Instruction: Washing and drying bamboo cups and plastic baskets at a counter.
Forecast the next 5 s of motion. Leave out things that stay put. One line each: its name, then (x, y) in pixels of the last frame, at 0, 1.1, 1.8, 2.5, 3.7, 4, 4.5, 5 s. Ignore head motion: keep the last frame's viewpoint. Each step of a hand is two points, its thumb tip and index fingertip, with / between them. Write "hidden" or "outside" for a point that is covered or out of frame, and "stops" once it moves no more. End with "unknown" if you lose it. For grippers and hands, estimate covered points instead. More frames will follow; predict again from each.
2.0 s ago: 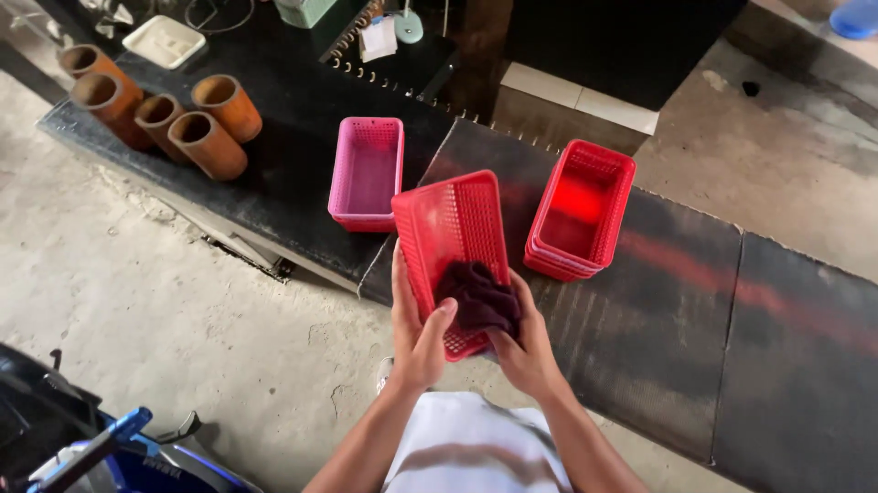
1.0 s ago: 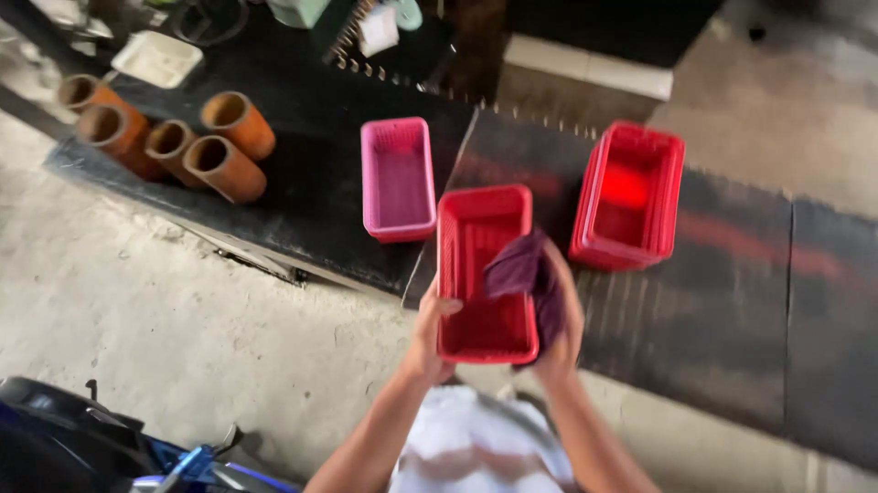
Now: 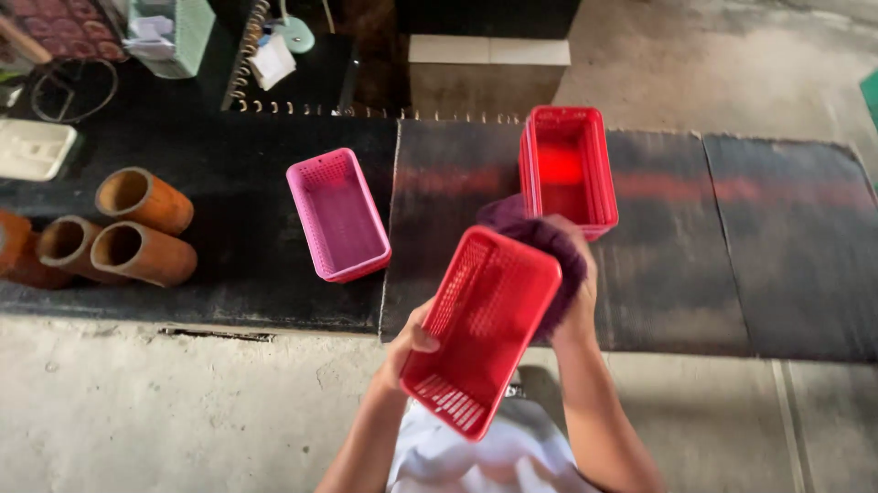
red plastic basket: (481, 329) (478, 289) (459, 261) (480, 266) (587, 185) (607, 126) (569, 148) (561, 155)
dark purple cloth: (546, 253) (553, 264) (538, 257) (509, 230) (664, 292) (691, 210) (632, 228) (658, 248)
left hand: (425, 345)/(471, 290) (477, 322)/(459, 251) (466, 289)/(440, 253) (502, 315)/(462, 243) (577, 231)/(571, 201) (627, 217)/(598, 177) (568, 195)/(558, 171) (516, 235)/(488, 207)
right hand: (562, 251)/(555, 225) (543, 271)/(546, 229) (545, 259)/(540, 235) (518, 242)/(524, 183) (690, 231)/(679, 246) (702, 188)/(704, 190) (644, 197)/(635, 186) (695, 228)/(667, 232)

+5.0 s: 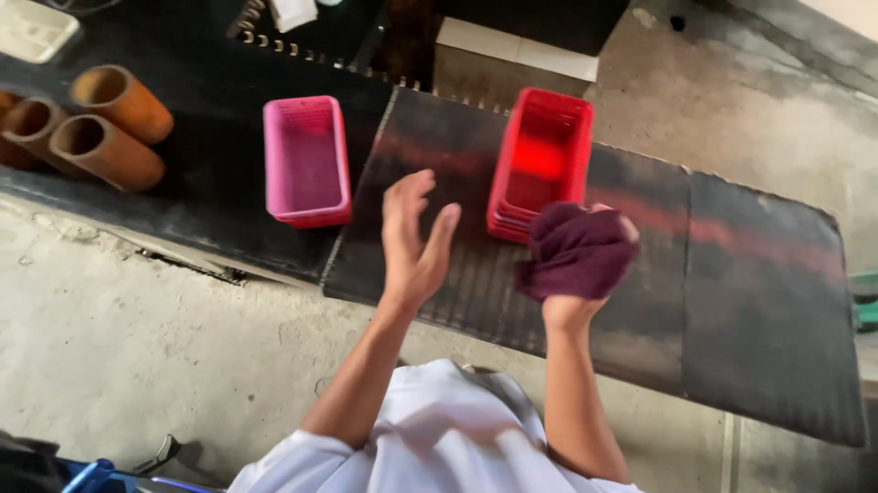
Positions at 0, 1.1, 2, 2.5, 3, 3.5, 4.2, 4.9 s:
dark purple cloth: (576, 253) (278, 228) (275, 224) (226, 220) (348, 248) (332, 292) (356, 282) (271, 236)
pink plastic basket: (305, 157) (294, 177) (281, 141) (241, 171) (284, 220) (333, 235) (347, 284) (288, 240)
red plastic basket: (318, 219) (318, 219) (238, 167) (207, 163) stops
left hand: (455, 213)/(435, 178) (235, 217)/(229, 193) (186, 227)/(158, 192) (178, 237)/(133, 207) (247, 264)/(198, 210) (306, 293)/(277, 254) (340, 337)/(287, 293) (255, 302)/(211, 247)
right hand: (615, 240)/(590, 239) (286, 213)/(288, 169) (289, 201)/(273, 185) (236, 270)/(200, 239) (377, 236)/(364, 216) (365, 320)/(312, 266) (334, 305)/(298, 269) (258, 270)/(237, 254)

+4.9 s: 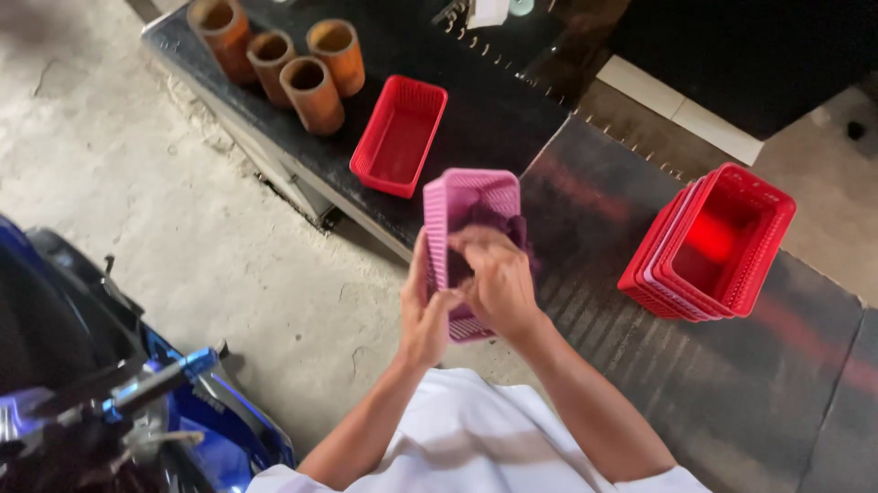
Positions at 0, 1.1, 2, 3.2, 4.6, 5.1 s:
dark purple cloth: (491, 240) (457, 298) (620, 286) (614, 283) (578, 285) (587, 317)
pink plastic basket: (471, 240) (475, 238) (518, 240) (560, 244) (535, 246) (568, 228)
left hand: (453, 293)/(426, 227) (440, 267)/(443, 219) (488, 266)/(495, 237) (579, 268)/(593, 250) (495, 313)/(494, 201) (525, 284)/(542, 213)
right hand: (467, 266)/(455, 244) (459, 317)/(465, 297) (604, 302)/(615, 259) (599, 299)/(631, 260) (570, 274)/(587, 243) (592, 314)/(619, 277)

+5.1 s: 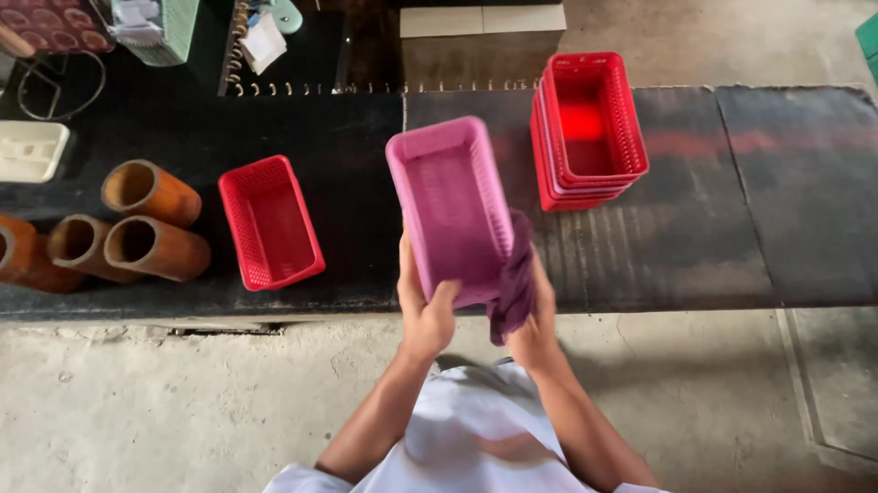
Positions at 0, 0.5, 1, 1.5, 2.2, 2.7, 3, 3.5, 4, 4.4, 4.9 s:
dark purple cloth: (514, 281) (713, 183) (689, 142) (688, 154) (344, 230) (344, 259) (396, 303) (390, 306) (384, 310) (423, 330) (437, 319)
pink plastic basket: (451, 212) (651, 92) (618, 86) (602, 103) stops
red plastic basket: (270, 222) (270, 222) (270, 222) (270, 222) (289, 208) (375, 205) (409, 254) (426, 265) (389, 246) (420, 273) (429, 272)
left hand: (450, 287)/(420, 218) (619, 145)/(610, 82) (601, 114)/(587, 85) (532, 172)/(499, 148) (253, 262)/(239, 254) (305, 272)/(318, 239) (369, 276)/(377, 240) (401, 270)/(395, 238) (333, 254)/(351, 236) (368, 275)/(391, 262) (384, 283)/(391, 245)
right hand: (515, 278)/(516, 228) (731, 141)/(722, 143) (707, 104)/(703, 96) (742, 127)/(727, 101) (344, 217)/(355, 182) (340, 247)/(339, 225) (405, 306)/(367, 275) (396, 260)/(381, 226) (393, 331)/(363, 294) (390, 242)/(382, 223) (406, 224)/(421, 215)

